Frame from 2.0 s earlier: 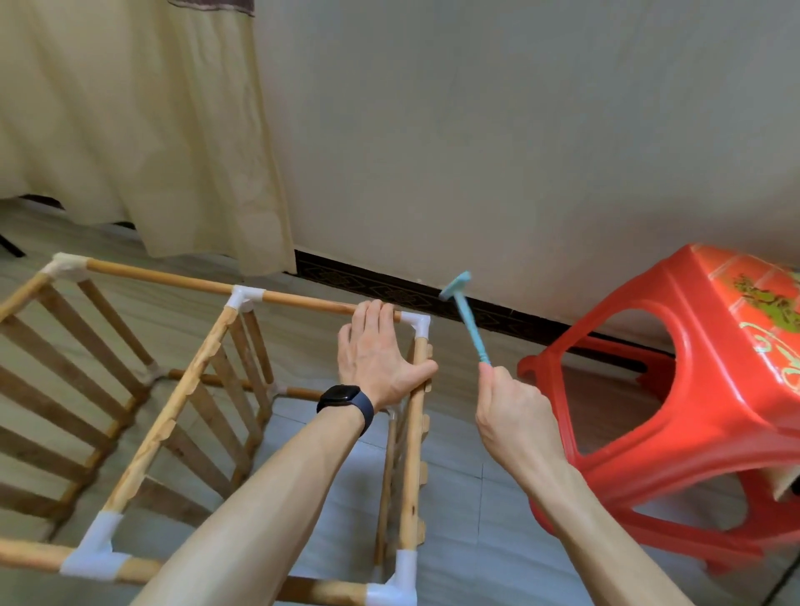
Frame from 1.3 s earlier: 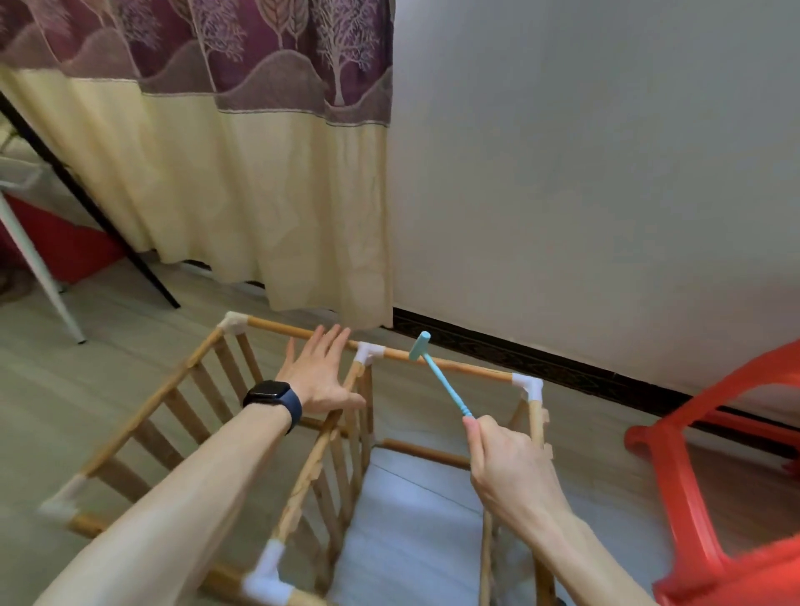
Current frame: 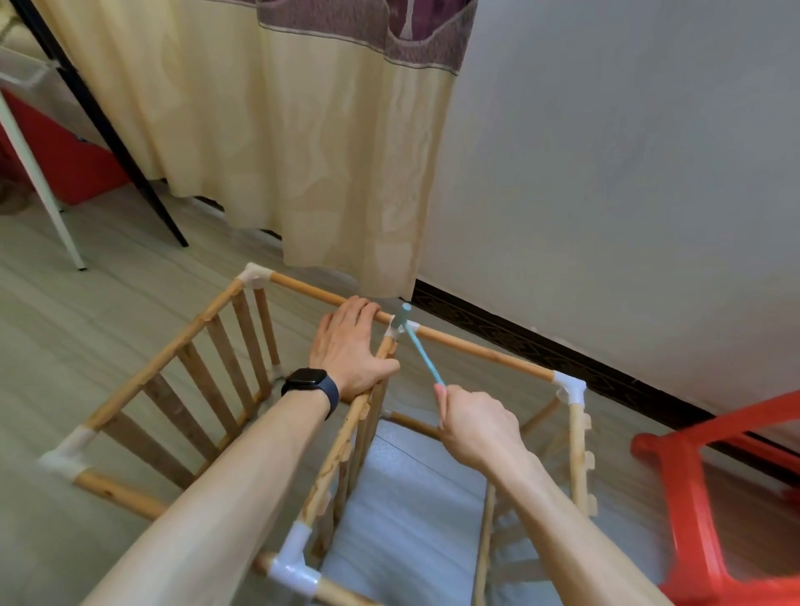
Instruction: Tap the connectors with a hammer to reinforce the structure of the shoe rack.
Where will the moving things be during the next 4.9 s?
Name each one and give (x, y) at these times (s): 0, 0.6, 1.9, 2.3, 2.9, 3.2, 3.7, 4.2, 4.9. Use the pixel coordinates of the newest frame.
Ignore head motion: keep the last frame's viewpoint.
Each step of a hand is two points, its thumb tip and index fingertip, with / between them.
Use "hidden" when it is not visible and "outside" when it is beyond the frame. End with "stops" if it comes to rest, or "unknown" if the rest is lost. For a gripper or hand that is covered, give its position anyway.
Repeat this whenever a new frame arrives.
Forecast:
small light blue hammer: (424, 355) (511, 391) (353, 366) (348, 365) (437, 357) (489, 429) (475, 387) (379, 416) (334, 466)
three-tier wooden shoe rack: (344, 462) (513, 536) (480, 540) (473, 540) (481, 535) (503, 503) (500, 519) (486, 525) (476, 519)
left hand: (394, 358)/(378, 303) (493, 382)/(462, 343) (329, 418)/(329, 387) (329, 416)/(327, 387) (329, 412)/(327, 386) (365, 336)/(329, 317) (326, 448)/(310, 465) (342, 481)/(329, 452) (339, 479)/(318, 454)
right hand: (452, 366)/(451, 396) (533, 440)/(510, 470) (378, 398)/(390, 434) (377, 398)/(393, 429) (455, 407)/(450, 443) (515, 494)/(494, 513) (489, 432)/(482, 460) (417, 467)/(431, 499) (372, 531)/(405, 542)

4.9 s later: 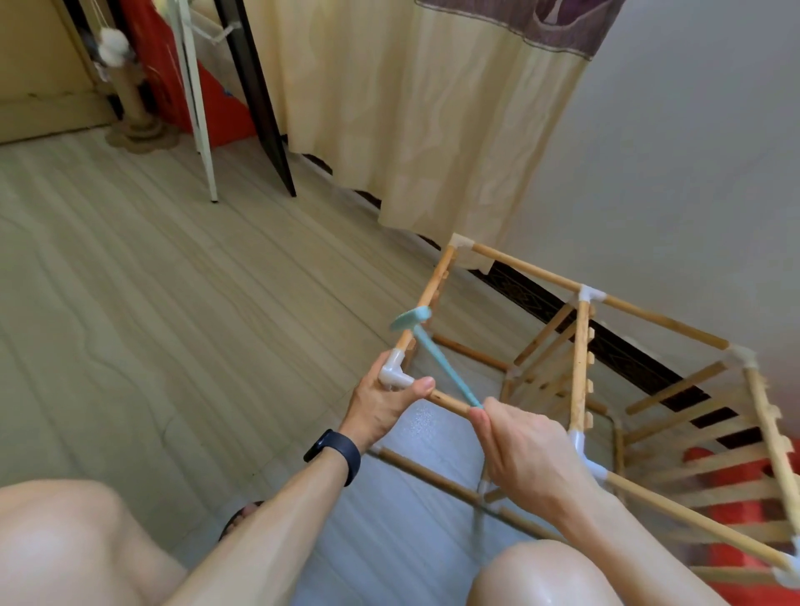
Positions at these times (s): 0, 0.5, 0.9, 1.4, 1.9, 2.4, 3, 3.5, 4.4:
small light blue hammer: (442, 362) (675, 410) outside outside outside (546, 187) (725, 261) outside outside
three-tier wooden shoe rack: (556, 419) (551, 402) (552, 404) (574, 382) (571, 329) (501, 350) (530, 324) (554, 334) (541, 341)
left hand: (433, 384)/(412, 368) (419, 360)/(380, 337) (538, 397)/(501, 377) (563, 379)/(534, 406) (489, 353)/(480, 365) (478, 222)/(468, 193) (606, 302)/(593, 247) (640, 293)/(652, 238) (632, 313)/(637, 258)
right hand: (471, 410)/(487, 432) (695, 463)/(652, 493) outside/(756, 566) outside outside/(777, 241) (575, 256)/(534, 294) (754, 337)/(728, 398) outside outside

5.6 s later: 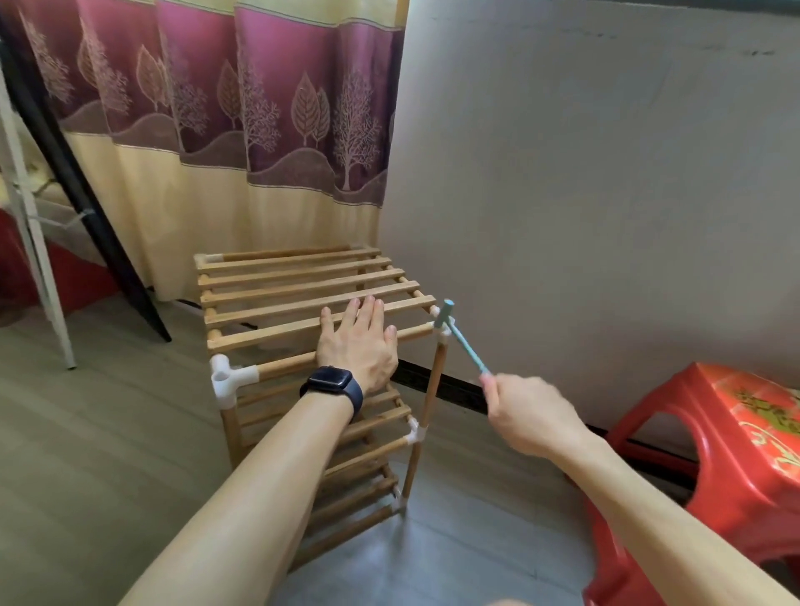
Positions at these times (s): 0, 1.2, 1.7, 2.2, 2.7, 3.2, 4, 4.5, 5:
small light blue hammer: (466, 346) (519, 283) (446, 336) (478, 356) (436, 331) (414, 348) (406, 374) (512, 268) (441, 267)
three-tier wooden shoe rack: (331, 406) (295, 407) (291, 408) (301, 403) (274, 423) stops
left hand: (390, 323)/(378, 294) (314, 334)/(324, 311) (313, 332)/(321, 313) (405, 353)/(384, 296) (296, 355)/(294, 347) (346, 323)/(346, 295) (340, 331)/(341, 299) stops
right hand: (500, 354)/(500, 387) (500, 344)/(496, 384) (466, 369)/(473, 412) (509, 381)/(514, 428) (464, 354)/(471, 394) (447, 365)/(464, 401) (438, 394)/(455, 430) (475, 342)/(462, 392) (473, 328)/(461, 376)

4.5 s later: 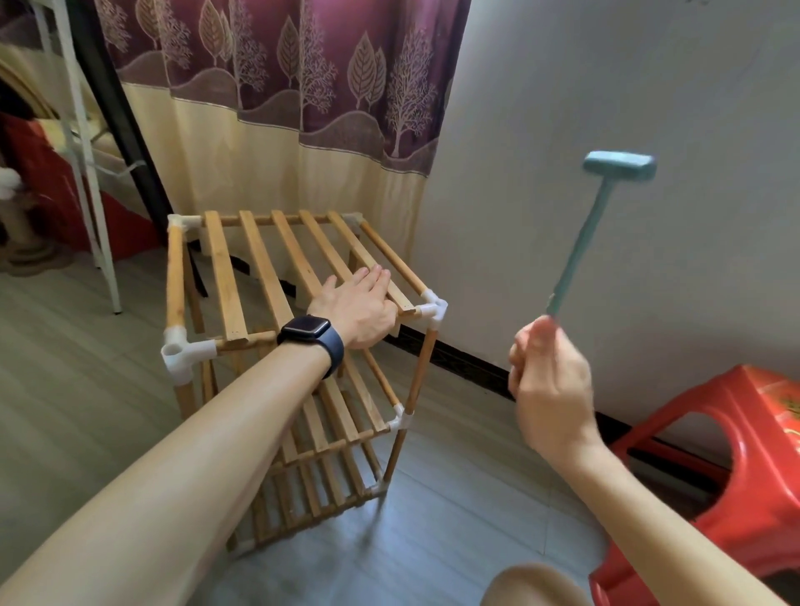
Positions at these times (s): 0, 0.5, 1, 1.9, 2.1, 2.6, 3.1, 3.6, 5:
small light blue hammer: (582, 242) (505, 236) (453, 324) (469, 288) (451, 305) (438, 304) (435, 304) (444, 306) (426, 290)
three-tier wooden shoe rack: (309, 375) (312, 375) (310, 383) (282, 379) (283, 374) stops
left hand: (386, 296)/(385, 264) (388, 298)/(386, 267) (408, 284)/(360, 270) (322, 279)/(314, 249) (373, 290)/(351, 265) (371, 289)/(351, 260) (377, 286)/(362, 253) (369, 286)/(356, 257) (368, 288)/(357, 260)
right hand: (532, 315)/(513, 364) (531, 301)/(512, 348) (482, 338)/(488, 382) (477, 329)/(460, 346) (482, 337)/(474, 363) (469, 334)/(476, 352) (457, 331)/(462, 364) (464, 332)/(475, 367) (450, 310)/(451, 340)

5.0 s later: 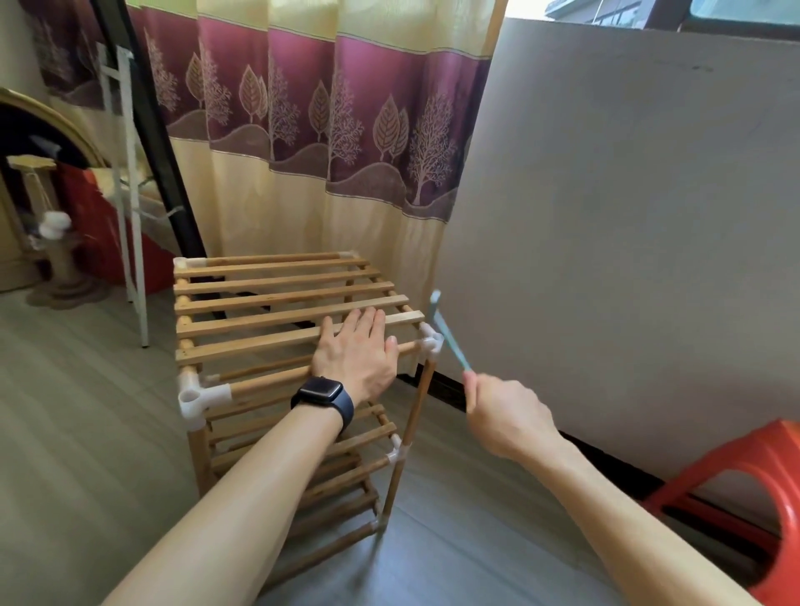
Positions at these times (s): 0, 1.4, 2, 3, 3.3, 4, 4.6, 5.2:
small light blue hammer: (451, 341) outside outside outside stops
three-tier wooden shoe rack: (304, 412) (305, 406) (305, 406) (305, 406) (307, 414) (392, 410) (417, 414) (391, 401)
left hand: (391, 333)/(380, 305) (430, 584)/(428, 552) outside/(441, 575) (447, 414)/(455, 403) (302, 315)/(288, 284) (376, 323)/(351, 296) (381, 356)/(346, 297) (326, 446)/(275, 394)
right hand: (473, 357)/(473, 387) outside outside (480, 464)/(483, 462) (428, 306)/(439, 305) (488, 336)/(517, 321) (526, 393)/(588, 356) (466, 488)/(524, 431)

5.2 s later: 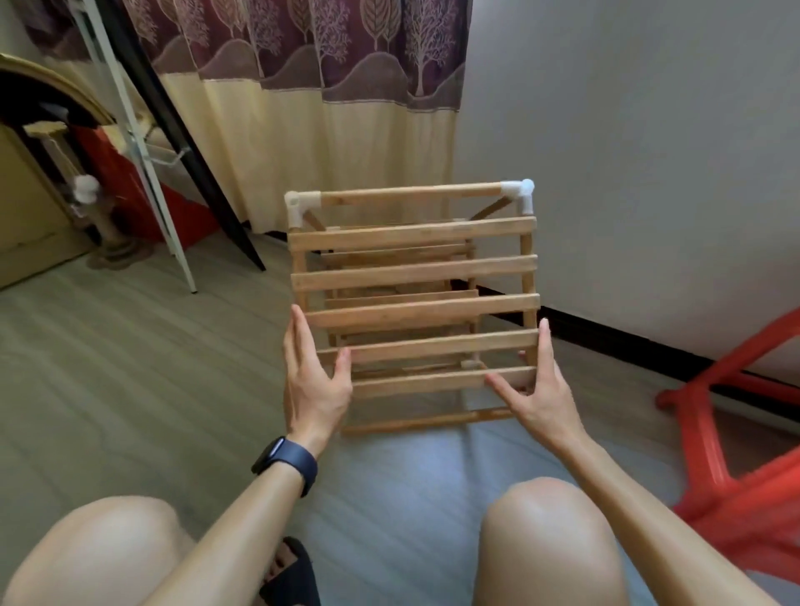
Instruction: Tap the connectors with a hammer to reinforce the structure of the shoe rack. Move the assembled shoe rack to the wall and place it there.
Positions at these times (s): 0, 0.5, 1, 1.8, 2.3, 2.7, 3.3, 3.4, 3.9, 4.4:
three-tier wooden shoe rack: (412, 306) (403, 336) (404, 348) (401, 338) (400, 318) (402, 306) (398, 302) (398, 311) (394, 328) (391, 338)
left hand: (347, 345)/(292, 302) (368, 469)/(323, 430) (302, 493)/(301, 451) (322, 366)/(316, 375) (325, 426)/(296, 394) (326, 413)/(305, 377) (357, 439)/(314, 396) (365, 442)/(319, 405) (366, 392)/(331, 373) (361, 414)/(359, 407)
right hand: (488, 372)/(545, 313) (465, 470)/(497, 419) (521, 489)/(509, 445) (497, 353)/(504, 372) (511, 410)/(515, 398) (510, 396)/(519, 360) (483, 420)/(502, 380) (473, 431)/(493, 385) (472, 401)/(473, 397) (511, 388)/(494, 370)

